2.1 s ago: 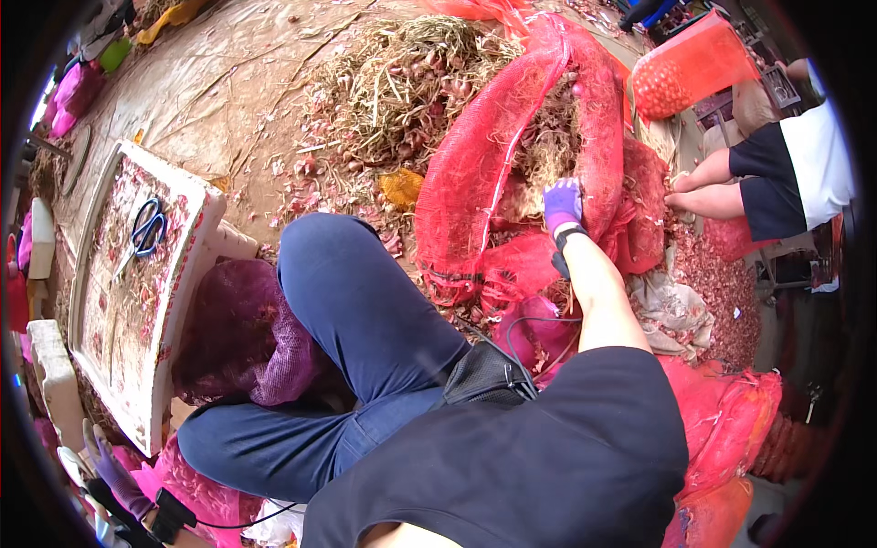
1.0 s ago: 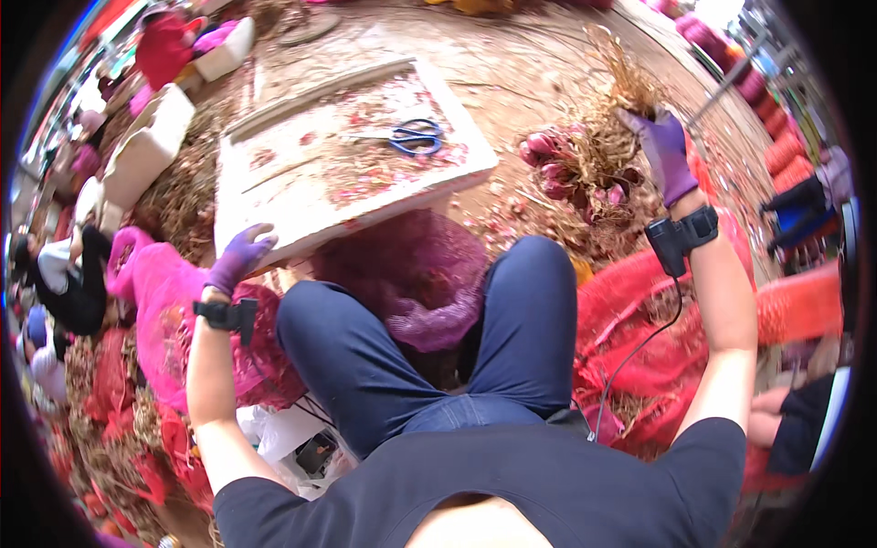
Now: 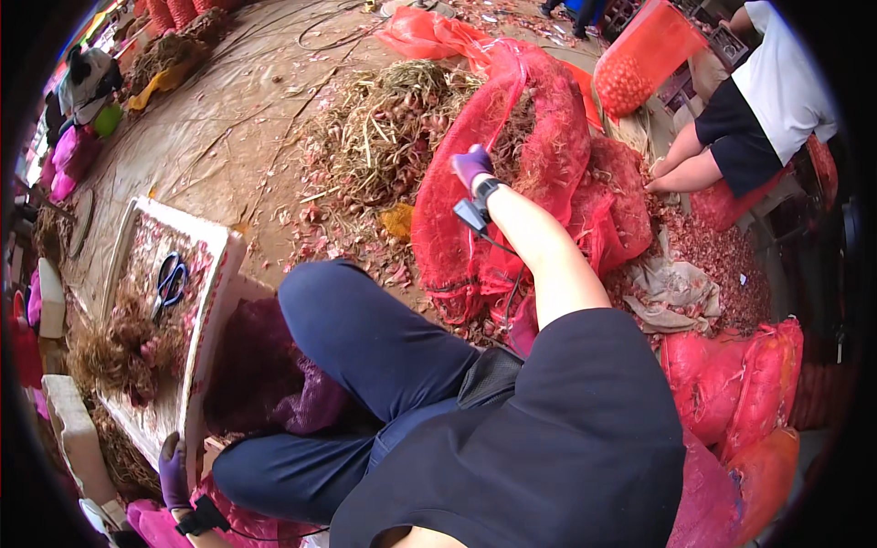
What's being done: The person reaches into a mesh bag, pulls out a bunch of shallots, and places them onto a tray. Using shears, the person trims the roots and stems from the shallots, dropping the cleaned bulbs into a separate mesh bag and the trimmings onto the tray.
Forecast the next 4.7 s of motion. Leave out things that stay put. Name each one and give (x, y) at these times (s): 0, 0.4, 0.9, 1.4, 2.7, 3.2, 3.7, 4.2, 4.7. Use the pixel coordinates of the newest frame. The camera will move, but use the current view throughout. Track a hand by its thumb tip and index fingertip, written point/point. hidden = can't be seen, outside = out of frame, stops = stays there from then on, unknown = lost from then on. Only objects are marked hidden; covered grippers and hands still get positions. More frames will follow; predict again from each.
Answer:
bunch of shallots with dry stems: hidden (503, 162) (513, 179) (494, 211) (466, 259) (451, 261) (448, 287) (437, 283) (352, 158)
left hand: (178, 444)/(176, 435) (174, 459)/(178, 452) (175, 458)/(175, 449) (173, 456)/(173, 450) (174, 451)/(171, 441) (175, 450)/(177, 442) (175, 456)/(173, 445) (179, 462)/(175, 451) (186, 445)/(182, 433)
right hand: (456, 160)/(466, 156) (504, 179)/(538, 145) (527, 179)/(535, 171) (492, 255)/(491, 247) (489, 261)/(492, 248) (442, 290)/(451, 252) (463, 305)/(463, 257) (443, 279)/(432, 264) (344, 96)/(352, 84)

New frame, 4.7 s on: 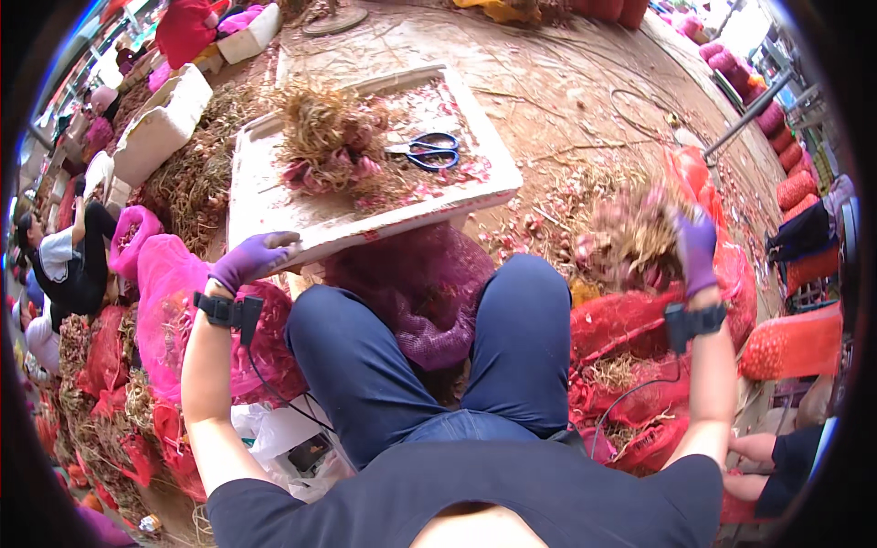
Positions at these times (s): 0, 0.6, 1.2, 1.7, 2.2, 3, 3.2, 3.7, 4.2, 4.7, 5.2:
bunch of shallots with dry stems: (332, 140) (324, 135) (266, 120) (289, 134) stops
bunch of shallots with dry stems: (630, 240) (388, 60) (375, 104) (386, 90) stops
bunch of shallots with dry stems: hidden hidden hidden hidden hidden (586, 426) (599, 422) (625, 448) (657, 250) (359, 142) (359, 142)
left hand: (295, 251)/(297, 239) (294, 105)/(290, 101) (246, 101)/(237, 104) (295, 216)/(293, 183) (319, 189)/(324, 181) (262, 162)/(264, 162) (241, 176)/(244, 178) (248, 213)/(251, 207) (298, 247)/(293, 230) (291, 255)/(288, 240) (260, 246)/(266, 233)
right hand: (669, 205)/(674, 200) outside/(429, 7) (402, 56)/(408, 63) (625, 204)/(635, 202) (634, 433)/(633, 435) (599, 424)/(621, 420) (611, 424)/(618, 423) (654, 453)/(656, 444) (700, 251)/(694, 237) (578, 112)/(560, 96) (612, 420)/(624, 416)

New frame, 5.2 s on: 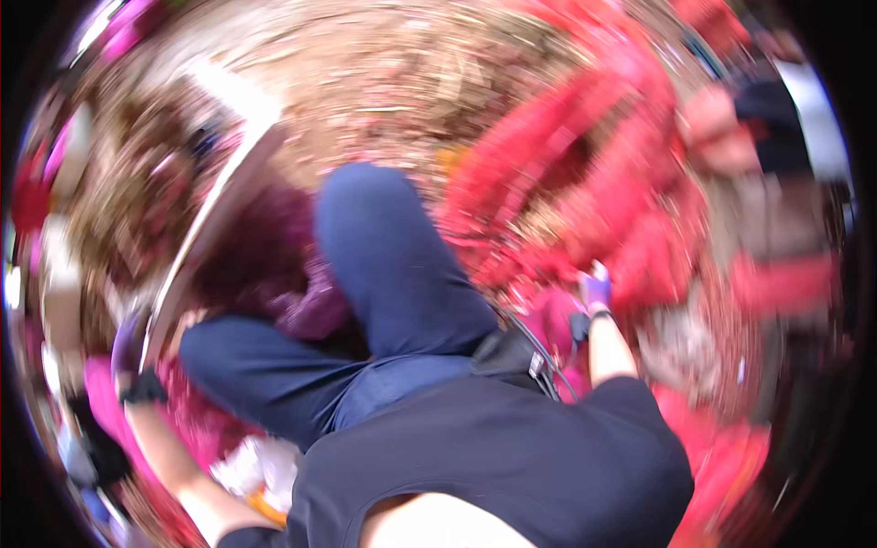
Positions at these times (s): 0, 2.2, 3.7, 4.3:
left hand: (145, 330)/(144, 315) (86, 288)/(94, 258) (171, 232)/(150, 215) (175, 232)/(162, 226)
right hand: (569, 270)/(580, 259) (179, 47)/(180, 53) (215, 164)/(219, 158) (209, 184)/(210, 176)

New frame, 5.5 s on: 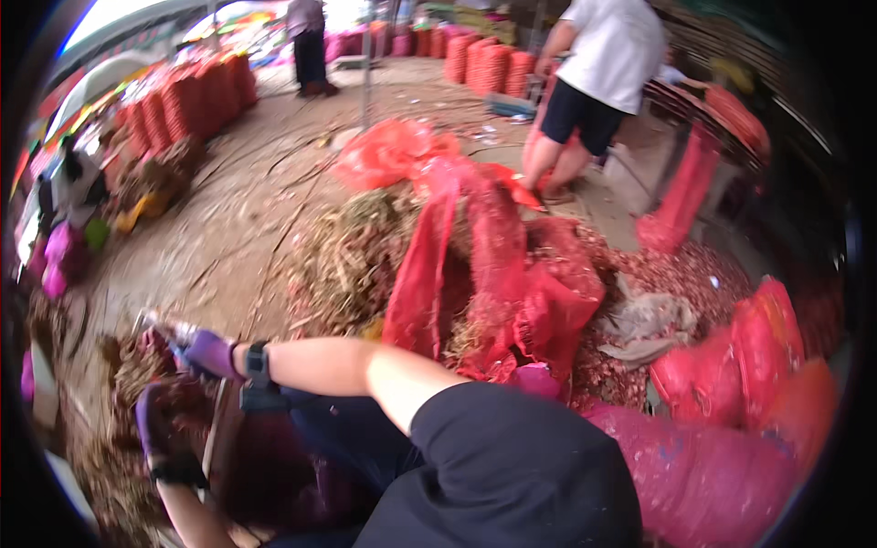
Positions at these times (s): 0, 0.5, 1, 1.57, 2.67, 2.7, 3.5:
blue-handled shears: (173, 336) (175, 376) (152, 399) (143, 400) (175, 407) (173, 403) (155, 408)
small shallot cluster: hidden (195, 412) (182, 417) (173, 423) (170, 460) (171, 458) (160, 437)
left hand: (162, 385)/(173, 386) (185, 420)/(186, 410) (167, 405)/(174, 398) (181, 421)/(176, 422) (146, 462)/(145, 452) (144, 459)/(146, 450) (161, 432)/(157, 429)
right hand: (178, 354)/(161, 328) (170, 387)/(169, 376) (154, 410)/(146, 399) (154, 406)/(139, 393) (169, 423)/(182, 425) (161, 412)/(172, 413) (167, 418)/(155, 407)

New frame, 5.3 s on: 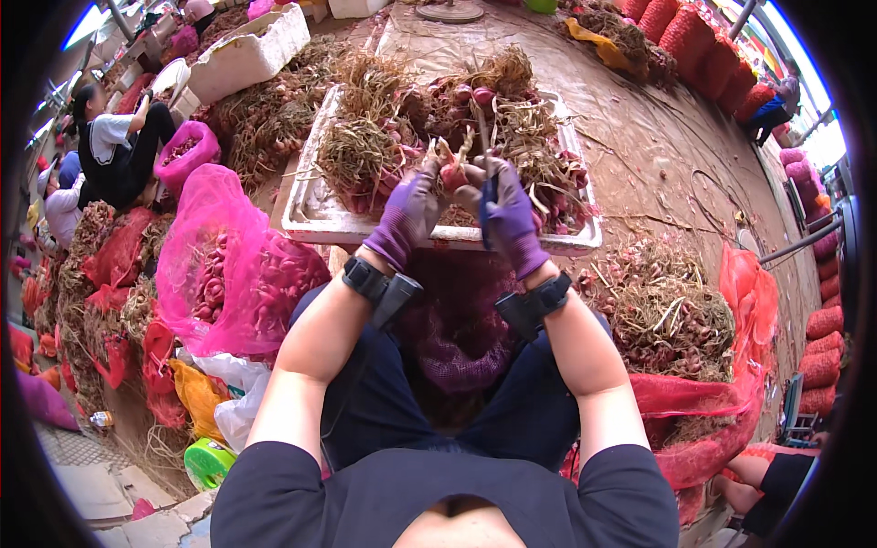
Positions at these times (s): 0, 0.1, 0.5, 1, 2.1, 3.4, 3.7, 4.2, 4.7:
blue-handled shears: (489, 175) (476, 176) (499, 173) (472, 170) (454, 218) (542, 188) (497, 178) (489, 177) (530, 158)
small shallot cluster: (452, 170) (457, 176) (470, 178) (456, 185) hidden hidden hidden hidden hidden
small shallot cluster: hidden hidden hidden hidden (393, 142) (416, 158) (472, 185) (464, 202) (418, 148)
left hand: (434, 160)/(454, 159) (441, 168)/(461, 170) (475, 189)/(477, 171) (442, 163)/(451, 188) (353, 132)/(388, 138) (377, 136)/(406, 148) (469, 163)/(476, 161) (466, 168)/(469, 174) (420, 142)/(431, 141)
right hand: (469, 183)/(478, 163) (459, 194)/(474, 168) (476, 176)/(489, 162) (464, 201)/(477, 165) (432, 242)/(455, 213) (514, 188)/(517, 203) (468, 191)/(485, 174) (462, 191)/(455, 190) (503, 163)/(494, 153)

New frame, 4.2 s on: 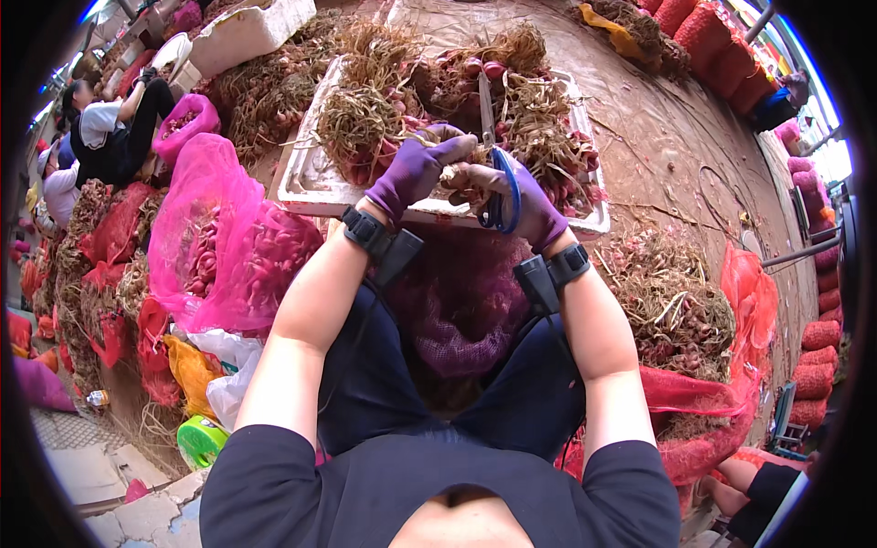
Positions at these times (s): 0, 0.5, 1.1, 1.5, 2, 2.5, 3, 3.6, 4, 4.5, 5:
blue-handled shears: (493, 152) (537, 135) (530, 141) (529, 139) (472, 180) (474, 188) (499, 155) (539, 153) (527, 156) (505, 157) (534, 154)
small shallot cluster: (466, 178) (419, 121) (490, 150) (484, 155) (411, 123) (432, 136) (471, 159) (488, 149) (489, 167) (488, 175) (482, 161)
left hand: (469, 142)/(472, 149) (421, 114)/(433, 114) (491, 158)/(500, 152) (471, 136)/(489, 149) (385, 102)/(405, 118) (420, 112)/(440, 128) (456, 133)/(469, 144) (480, 152)/(494, 137) (490, 179)/(496, 143) (491, 189)/(500, 158) (474, 150)/(493, 149)
right hand: (465, 166)/(457, 164) (509, 139)/(500, 129) (499, 135)/(511, 125) (506, 134)/(519, 126) (450, 204)/(480, 177) (451, 194)/(481, 187) (467, 173)/(494, 148) (505, 163)/(515, 137) (497, 162)/(514, 141) (490, 177)/(498, 152) (507, 162)/(517, 141)

